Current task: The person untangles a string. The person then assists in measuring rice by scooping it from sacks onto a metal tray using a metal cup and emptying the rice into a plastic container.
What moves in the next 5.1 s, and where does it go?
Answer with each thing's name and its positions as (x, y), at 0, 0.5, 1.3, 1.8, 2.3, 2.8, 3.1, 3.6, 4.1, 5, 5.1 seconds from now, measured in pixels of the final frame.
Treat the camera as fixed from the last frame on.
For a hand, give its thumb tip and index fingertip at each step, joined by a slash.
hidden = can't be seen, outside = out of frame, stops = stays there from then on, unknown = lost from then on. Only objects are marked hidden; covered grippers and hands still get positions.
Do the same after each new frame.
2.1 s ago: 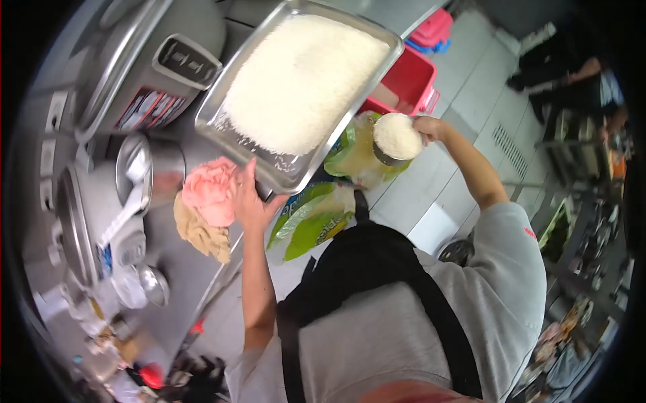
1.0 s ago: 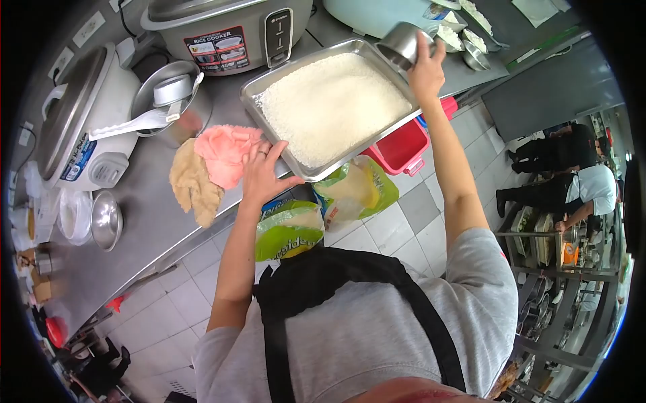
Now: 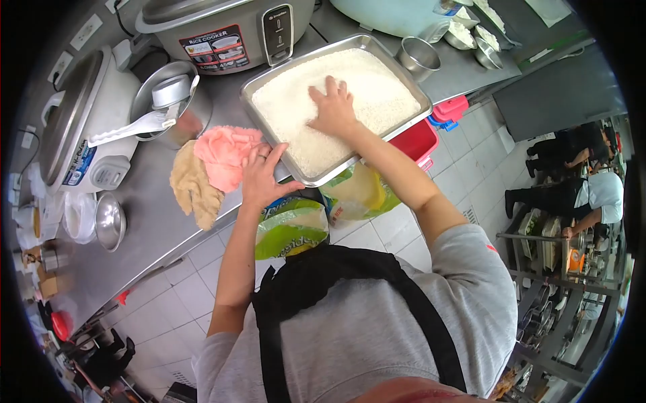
rectangular metal tray: (336, 108) (328, 110) (334, 108) (324, 117) (321, 141) (318, 141) (321, 142) (319, 142) (320, 142) (450, 204) (456, 202)
left hand: (306, 187)/(285, 141) (302, 184)/(283, 141) (302, 183)/(284, 146) (264, 161)/(260, 152) (242, 177)/(234, 158) (241, 175)/(235, 160) (242, 175)/(236, 161) (240, 175)/(237, 162) (247, 177)/(234, 161) (406, 217)/(400, 184) (416, 211)/(410, 180)
right hand: (313, 112)/(323, 82) (358, 60)/(356, 57) (340, 108)/(324, 85) (408, 101)/(414, 97) (406, 130)/(409, 122) (390, 111)/(387, 108) (402, 115)/(400, 114) (411, 132)/(405, 130) (413, 144)/(417, 139) (503, 199)/(503, 185) (506, 190)/(508, 175)

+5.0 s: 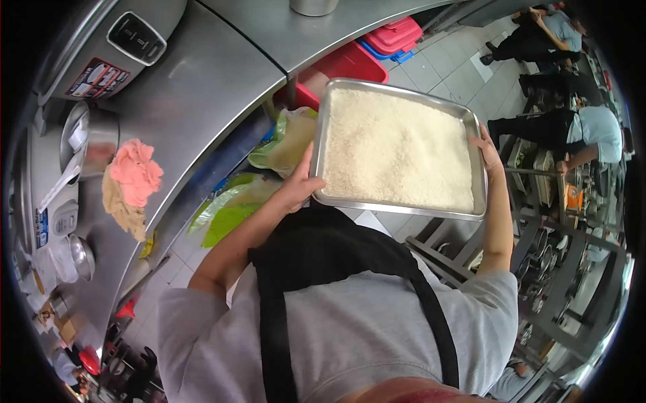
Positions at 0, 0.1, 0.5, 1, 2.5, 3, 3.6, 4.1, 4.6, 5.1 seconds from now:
rectangular metal tray: (400, 149) (409, 145) (397, 100) (383, 80) (220, 98) stops
metal measuring cup: (314, 6) (314, 6) (314, 6) (314, 6) hidden (369, 74) (313, 135) (287, 166) (303, 153) (372, 87)
left hand: (324, 182)/(315, 140) (339, 171)/(331, 132) (325, 101)/(324, 96) (303, 81)/(311, 81) (167, 171)/(162, 157) (154, 172)/(136, 162) (159, 174)/(144, 158) (169, 170)/(149, 153) (157, 174)/(143, 158) (174, 202)/(151, 166)
right hand: (470, 136)/(470, 117) (473, 124)/(476, 104) (461, 76)/(455, 72) (446, 57)/(446, 58) outside/(325, 10) (372, 86)/(366, 82) (315, 127)/(317, 121) (288, 153)/(289, 149) (315, 153)/(312, 151) (390, 96)/(379, 99)

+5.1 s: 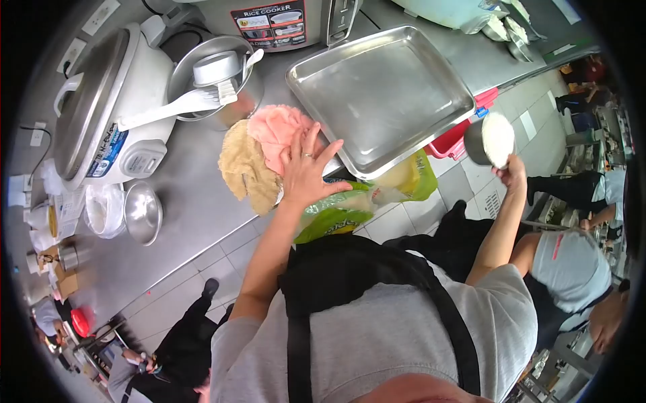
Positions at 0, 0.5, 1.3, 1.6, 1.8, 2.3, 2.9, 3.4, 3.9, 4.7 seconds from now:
metal measuring cup: (489, 140) (464, 78) (490, 148) (406, 170) (390, 172) (392, 177) (395, 183) (493, 151) (456, 64) (462, 52)
left hand: (348, 184)/(339, 140) (347, 175)/(330, 133) (345, 176)/(339, 135) (353, 174)/(332, 133) (354, 170)/(333, 133) (359, 162)/(345, 131) (351, 173)/(325, 134) (284, 163)/(248, 136) (244, 182)/(224, 171) (246, 177)/(234, 168)
right hand: (503, 151)/(494, 151) (477, 88)/(481, 63) (492, 167)/(511, 148) (419, 172)/(412, 155) (402, 160)/(403, 152) (379, 169)/(383, 171) (409, 178)/(409, 182) (510, 157)/(502, 158) (472, 86)/(476, 55) (473, 57)/(472, 63)

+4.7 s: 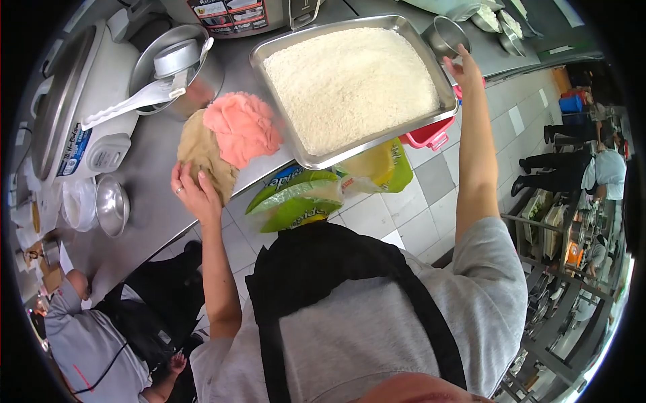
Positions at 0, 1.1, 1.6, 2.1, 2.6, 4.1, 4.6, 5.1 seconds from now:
rectangular metal tray: (352, 89) (348, 89) (353, 90) (351, 86) (380, 159) (453, 164) (450, 187) (359, 116)
left hand: (201, 169)/(189, 160) (313, 170)/(299, 132) (313, 168)/(300, 133) (302, 154)/(294, 137) (303, 204)/(304, 172) (421, 129)/(420, 132) (401, 196)/(404, 185) (296, 173)/(295, 156)
right hand: (457, 44)/(456, 50) (385, 51)/(384, 41) (371, 107)/(358, 67) (439, 82)/(444, 78) (456, 200)/(456, 194) (500, 157)/(497, 158) (520, 176)/(513, 171) (487, 88)/(474, 87)

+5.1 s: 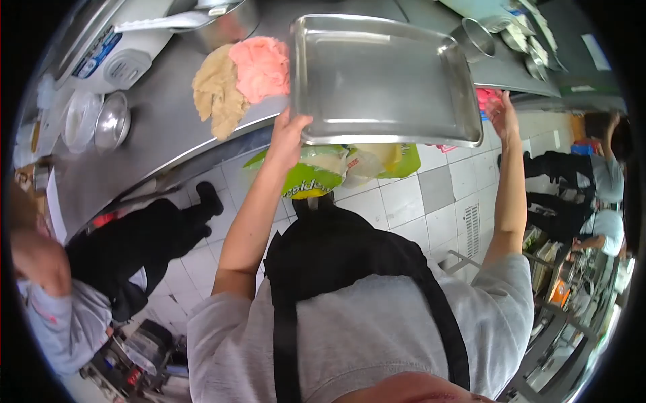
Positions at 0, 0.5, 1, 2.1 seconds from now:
rectangular metal tray: (382, 83) (362, 82) stops
metal measuring cup: (471, 41) (469, 42) (510, 143) hidden
green and blue rice sack: (308, 171) (308, 171) (298, 167) (287, 176)
left hand: (310, 114)/(313, 99) (277, 117)/(285, 113) (273, 195)/(273, 193) (187, 133)/(180, 116)
right hand: (507, 88)/(495, 87) (482, 44)/(478, 46) (508, 145)/(505, 138) (311, 168)/(314, 165)

